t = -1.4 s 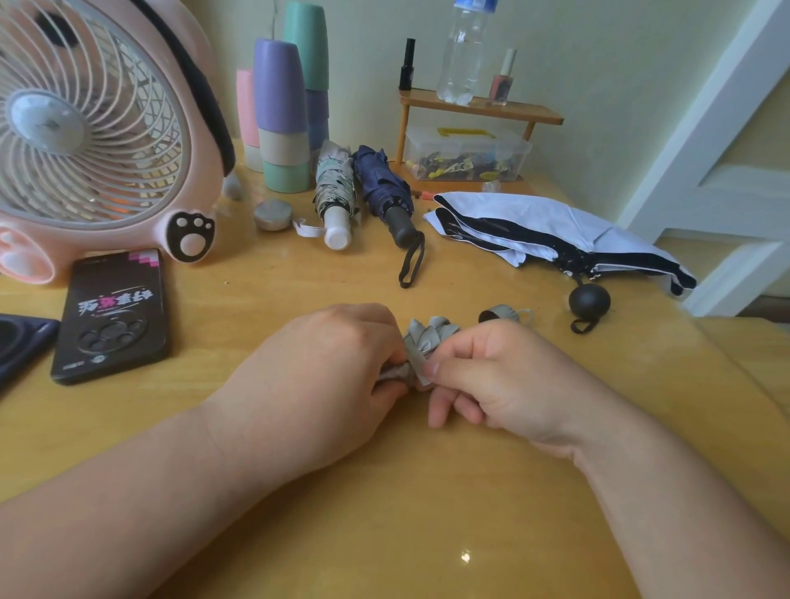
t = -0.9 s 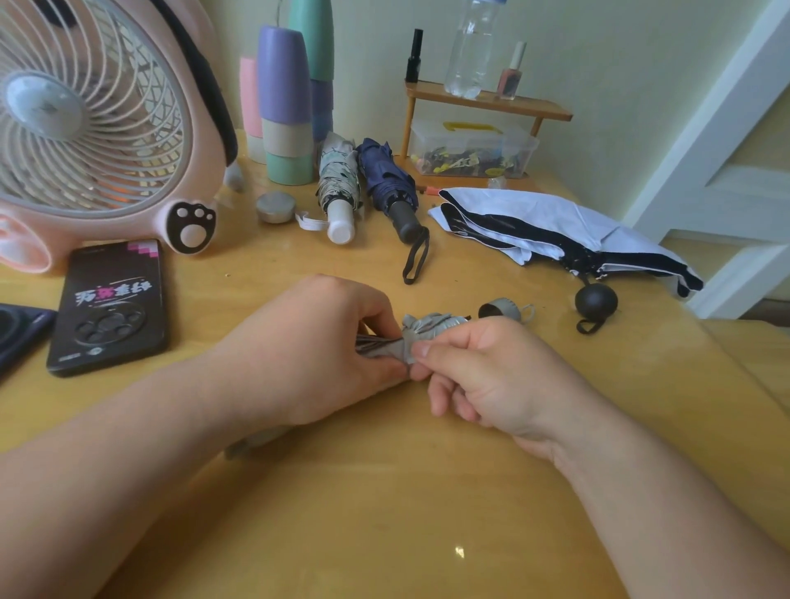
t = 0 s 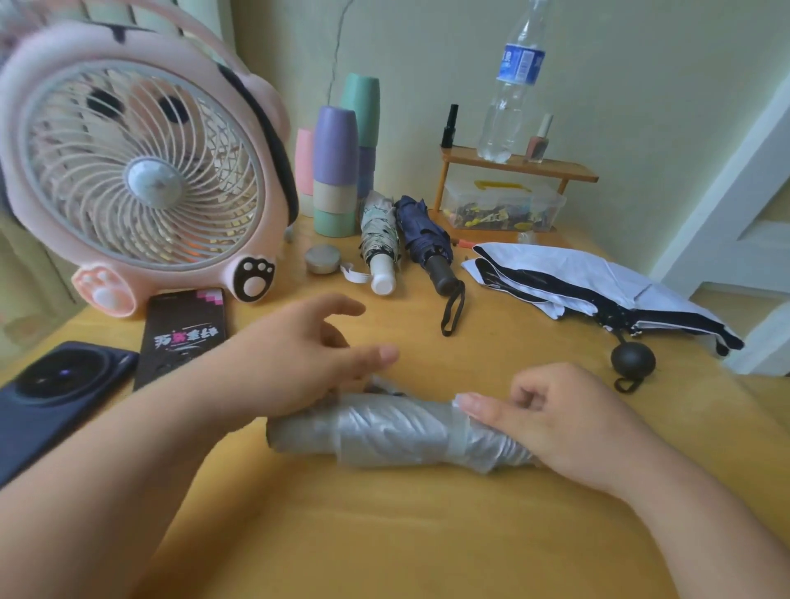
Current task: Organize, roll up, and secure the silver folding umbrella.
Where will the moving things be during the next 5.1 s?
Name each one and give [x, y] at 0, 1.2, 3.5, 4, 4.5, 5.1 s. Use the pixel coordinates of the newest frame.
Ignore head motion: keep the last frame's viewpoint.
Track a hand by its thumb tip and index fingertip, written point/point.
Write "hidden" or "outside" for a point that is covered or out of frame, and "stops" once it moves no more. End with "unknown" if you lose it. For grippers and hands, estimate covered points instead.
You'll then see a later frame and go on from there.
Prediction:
silver folding umbrella: [417, 432] [441, 316] hidden hidden [494, 322] [461, 310]
left hand: [407, 339]/[375, 308] [448, 308]/[471, 390] unknown
right hand: [457, 396]/[537, 424] [509, 330]/[532, 322] unknown

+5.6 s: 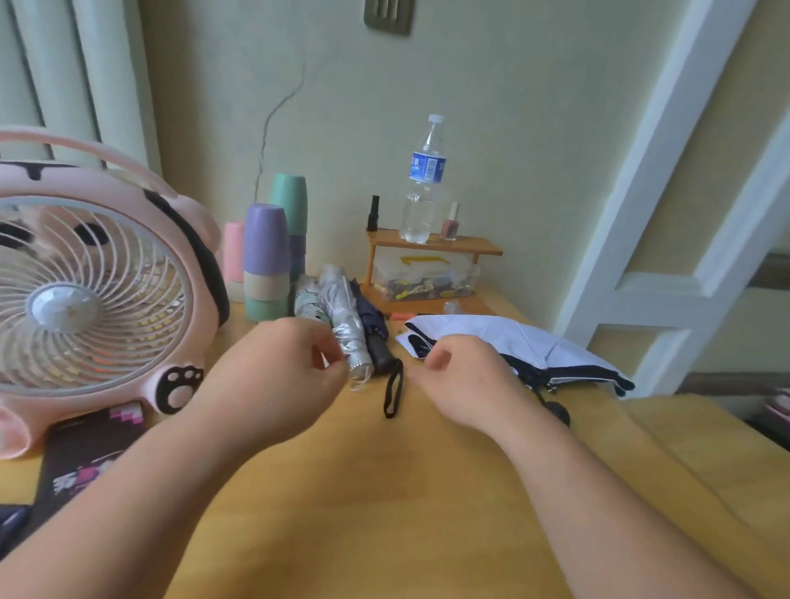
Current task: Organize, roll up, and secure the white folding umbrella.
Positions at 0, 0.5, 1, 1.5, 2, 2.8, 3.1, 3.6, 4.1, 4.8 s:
white folding umbrella with black lining: [525, 350] [529, 351] [518, 301] [492, 279] [438, 361] [399, 412] [411, 422] [426, 458] [414, 433] [428, 419]
left hand: [337, 355]/[338, 368] [382, 420]/[377, 426] [383, 401]/[381, 398] [363, 372]/[361, 344] [392, 371]/[401, 295] [369, 333]/[365, 350] [347, 339]/[367, 364] [386, 410]/[413, 414] [364, 384]/[345, 372] [418, 384]/[390, 310]
right hand: [411, 364]/[433, 372] [534, 403]/[545, 401] [559, 351]/[559, 354] [540, 360]/[522, 361] [530, 391]/[514, 402] [487, 402]/[482, 365] [512, 399]/[515, 418] [489, 429]/[500, 452] [480, 420]/[463, 390] [486, 396]/[486, 419]

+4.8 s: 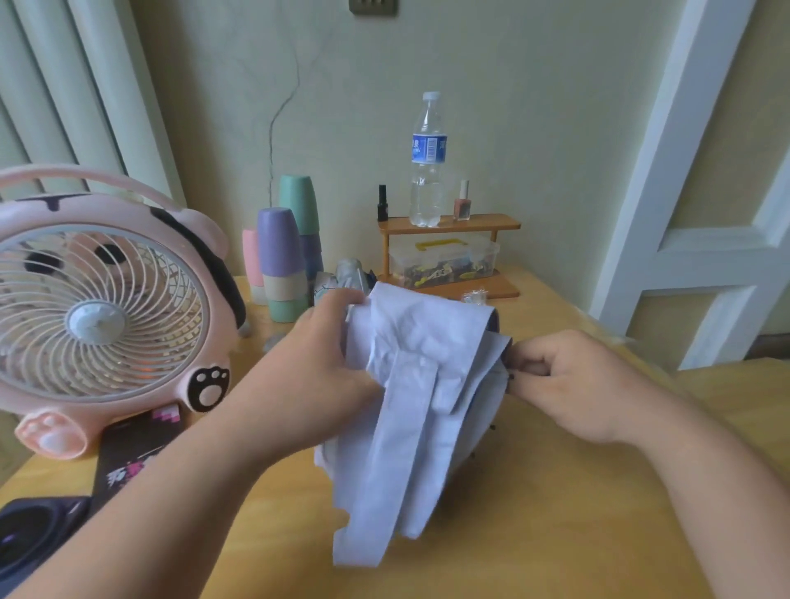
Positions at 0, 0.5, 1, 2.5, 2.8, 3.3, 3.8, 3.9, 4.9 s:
white folding umbrella with black lining: [413, 395] [442, 302] [408, 338] [440, 220] [481, 254] [472, 401] [475, 424] [466, 431] [445, 436]
left hand: [409, 363]/[378, 293] [505, 371]/[479, 295] [535, 164]/[573, 142] [348, 213]/[331, 233] [370, 264]/[371, 264] [405, 382]/[390, 392] outside/[482, 567] outside/[492, 572] [426, 479]/[412, 373]
right hand: [490, 370]/[490, 393] [480, 353]/[504, 370] [477, 351]/[517, 382] [591, 422]/[574, 443] [529, 489]/[480, 478] outside [508, 465]/[509, 406] [467, 419]/[454, 329] [445, 375]/[471, 348]

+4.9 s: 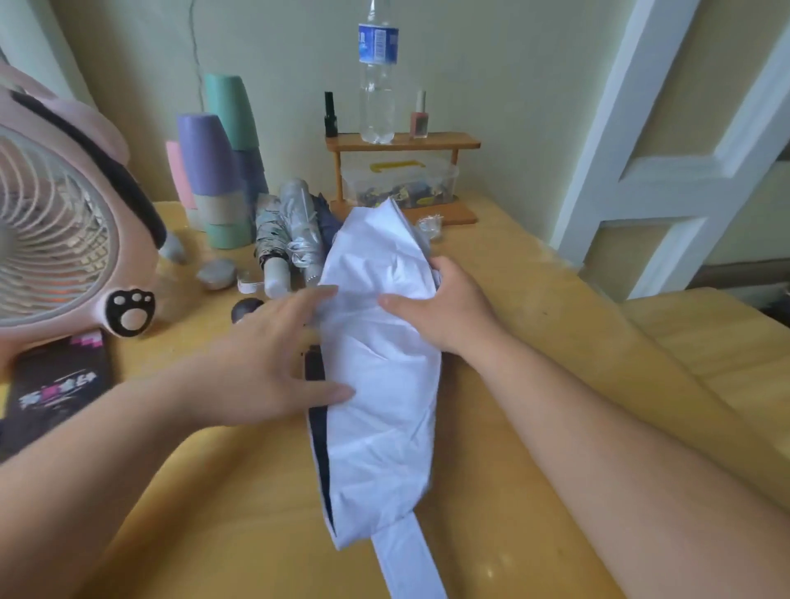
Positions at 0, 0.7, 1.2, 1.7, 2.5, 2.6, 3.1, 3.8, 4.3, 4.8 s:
white folding umbrella with black lining: [377, 352] [313, 342] [144, 283] [200, 251] [101, 287] [112, 288] [108, 260] [104, 259] [155, 285] [97, 304]
left hand: [351, 390]/[341, 289] [295, 307]/[329, 236] unknown
right hand: [380, 293]/[410, 268] [328, 196]/[341, 193] [141, 190]/[193, 64] [222, 225]/[223, 122] [257, 189]/[57, 115] [270, 167]/[98, 126] [258, 181]/[199, 139] [231, 290]/[174, 187] [334, 209]/[322, 75] [95, 573]/[237, 314]

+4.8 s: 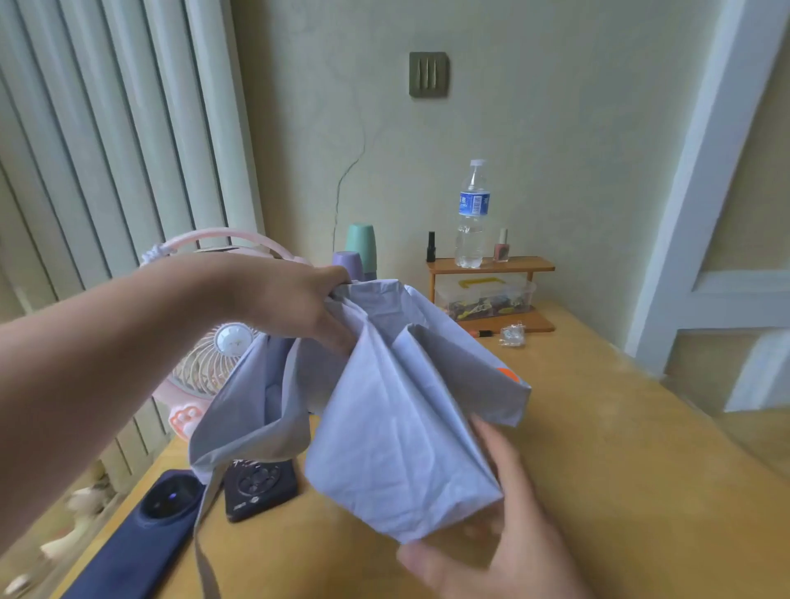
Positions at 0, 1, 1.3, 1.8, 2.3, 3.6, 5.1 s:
white folding umbrella with black lining: [370, 395] [385, 378] [402, 380] [421, 391] [458, 400] [487, 422] [511, 461]
left hand: [364, 352]/[341, 302] [406, 337]/[372, 317] [418, 324]/[393, 311] [365, 371]/[445, 271] [355, 378]/[341, 391] [443, 433]/[465, 394] [527, 567]/[506, 512]
right hand: [398, 559]/[449, 407] [535, 361]/[539, 352] [425, 393]/[453, 250] [474, 394]/[418, 323] [498, 386]/[510, 370] [514, 412]/[531, 379] outside/[546, 549]

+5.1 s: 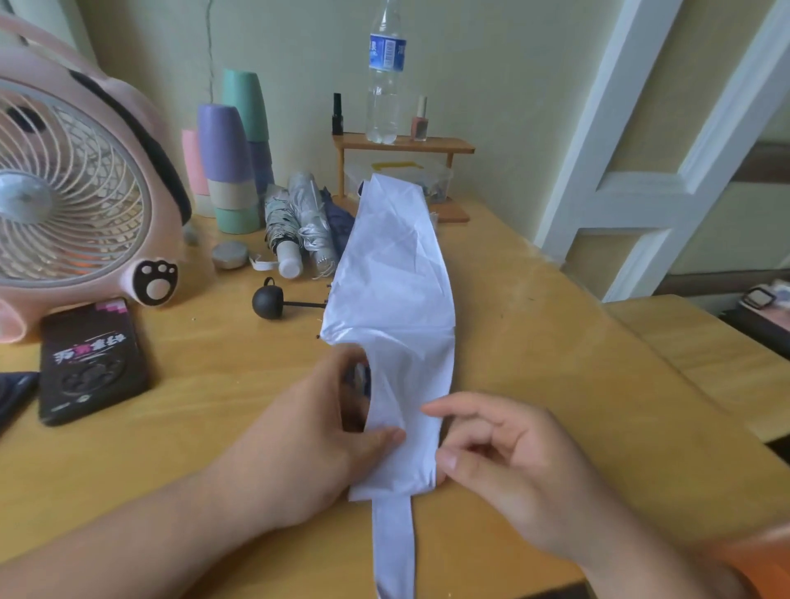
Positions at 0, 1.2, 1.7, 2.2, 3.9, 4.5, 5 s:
white folding umbrella with black lining: [395, 327] [391, 326] [391, 315] [374, 319] [378, 321] [377, 321] [381, 326]
left hand: [404, 428]/[388, 380] [385, 392]/[343, 385] [378, 350]/[364, 323] [386, 494]/[417, 372] [403, 456]/[429, 436] [393, 445]/[390, 450] [376, 495]/[373, 483]
right hand: [442, 452]/[423, 409] [411, 462]/[428, 394] [422, 459]/[413, 412] [410, 470]/[403, 430] [414, 453]/[412, 417] [405, 440]/[397, 451] [427, 486]/[416, 475]

